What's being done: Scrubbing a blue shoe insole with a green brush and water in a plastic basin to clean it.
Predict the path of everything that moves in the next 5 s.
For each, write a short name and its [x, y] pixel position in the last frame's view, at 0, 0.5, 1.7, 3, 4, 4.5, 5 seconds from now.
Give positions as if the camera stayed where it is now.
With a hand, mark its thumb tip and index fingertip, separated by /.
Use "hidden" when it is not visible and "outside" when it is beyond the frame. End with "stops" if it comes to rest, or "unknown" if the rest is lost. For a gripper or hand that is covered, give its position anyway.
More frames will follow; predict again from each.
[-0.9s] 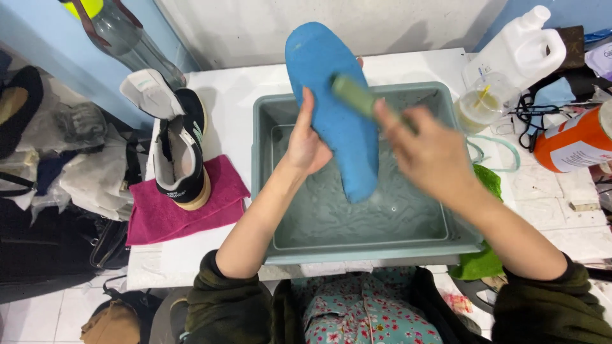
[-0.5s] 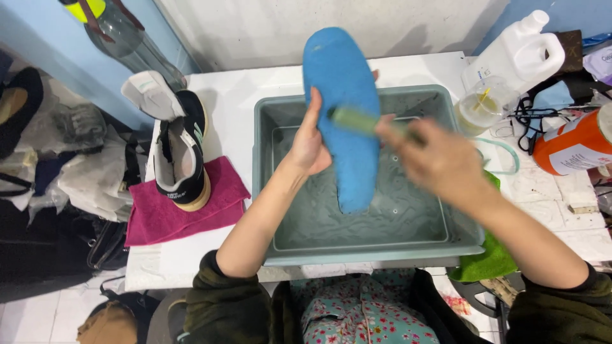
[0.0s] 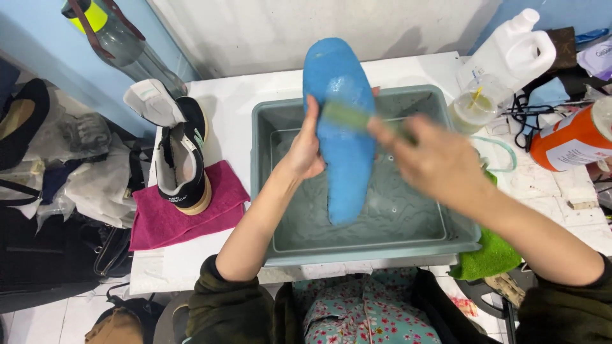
blue shoe insole: [342, 129] [348, 146] [342, 123] [352, 129] [340, 129] [341, 125] [341, 133]
green scrub brush: [368, 124] [393, 73] [391, 137] [390, 91] [383, 127] [388, 136] [358, 151]
left hand: [311, 99]/[358, 102] [309, 107]/[380, 106] [312, 98]/[363, 85] [325, 105]/[373, 105] [307, 83]/[368, 85] [308, 83]/[369, 86] [303, 86]/[364, 89]
right hand: [401, 137]/[374, 121] [410, 95]/[399, 67] [421, 164]/[402, 133] [409, 104]/[395, 83] [407, 151]/[389, 138] [412, 156]/[400, 146] [389, 170]/[362, 158]

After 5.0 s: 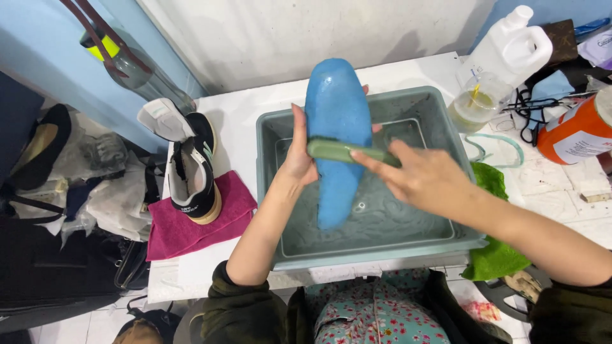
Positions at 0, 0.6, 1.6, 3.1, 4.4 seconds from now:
blue shoe insole: [338, 139] [315, 133] [293, 101] [350, 114] [331, 115]
green scrub brush: [356, 155] [421, 138] [396, 162] [392, 120] [365, 176]
left hand: [299, 97]/[359, 95] [302, 107]/[313, 73] [294, 101]/[307, 70] [336, 113]/[373, 114] [298, 99]/[357, 96]
right hand: [388, 172]/[360, 161] [403, 158]/[408, 126] [409, 172]/[400, 153] [419, 126]/[395, 111] [388, 189]/[368, 176]

